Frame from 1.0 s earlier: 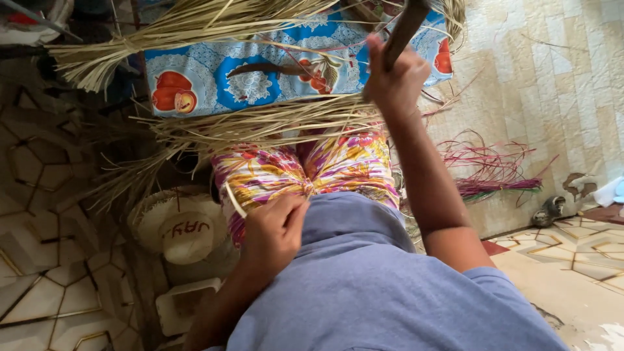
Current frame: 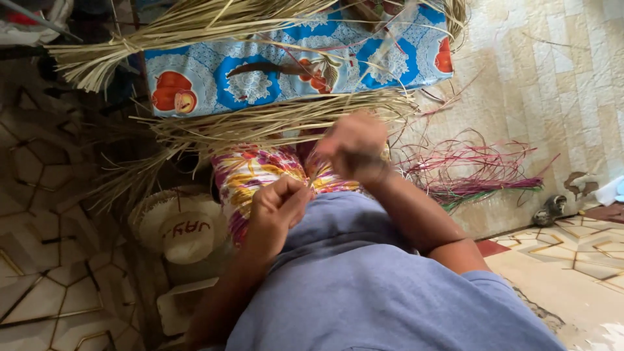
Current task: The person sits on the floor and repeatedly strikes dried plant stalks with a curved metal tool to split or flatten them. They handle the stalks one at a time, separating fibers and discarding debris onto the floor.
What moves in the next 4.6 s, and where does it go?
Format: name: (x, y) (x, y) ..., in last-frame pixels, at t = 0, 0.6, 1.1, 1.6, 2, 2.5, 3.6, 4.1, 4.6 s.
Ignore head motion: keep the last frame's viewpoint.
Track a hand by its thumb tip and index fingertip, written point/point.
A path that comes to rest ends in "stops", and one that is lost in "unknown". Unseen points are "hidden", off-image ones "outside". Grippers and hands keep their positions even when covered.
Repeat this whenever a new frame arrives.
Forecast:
dark flat scraping tool: (359, 161) (375, 90) (325, 97) (367, 65) (318, 105) (314, 113) (342, 206) (446, 40) (301, 138)
single pale dried plant strip: (316, 177) (310, 133) (314, 162) (238, 152) (312, 158) (314, 164) (321, 145) (328, 163) (324, 100)
left hand: (311, 190)/(310, 201) (278, 181)/(277, 189) (304, 183)/(298, 202) (187, 198)/(174, 180) (315, 163)/(310, 163) (314, 174)/(310, 185) (307, 187)/(313, 195) (283, 229)/(279, 249) (297, 183)/(297, 186)
right hand: (328, 154)/(325, 153) (356, 78)/(346, 90) (308, 105)/(313, 127) (350, 67)/(357, 103) (300, 118)/(322, 142) (296, 119)/(318, 135) (308, 194)/(305, 184) (417, 25)/(406, 57) (282, 159)/(305, 161)

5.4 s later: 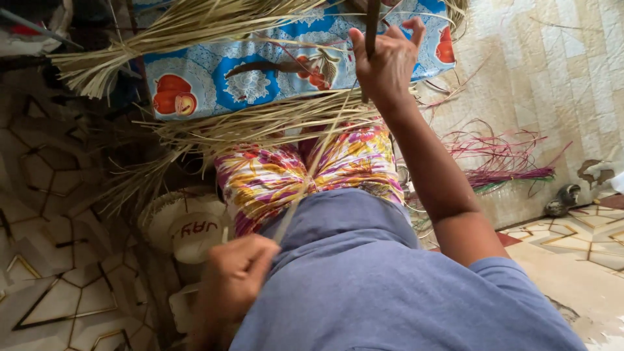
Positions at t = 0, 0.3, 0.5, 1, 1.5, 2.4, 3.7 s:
dark flat scraping tool: (371, 37) (312, 88) (292, 110) (311, 85) (388, 26) (431, 25) (354, 44)
single pale dried plant strip: (320, 156) (294, 159) (300, 155) (310, 154) (325, 160) (335, 150) (312, 147)
left hand: (273, 248)/(278, 261) (275, 173)/(268, 156) (304, 163)/(297, 161) (305, 182)/(302, 195) (273, 207)/(273, 228) (294, 225)/(296, 234) (266, 223)/(267, 232)
right hand: (355, 29)/(370, 67) (300, 89)/(320, 114) (282, 123)/(308, 140) (296, 88)/(320, 110) (365, 29)/(369, 37) (408, 8)/(404, 45) (339, 47)/(357, 77)

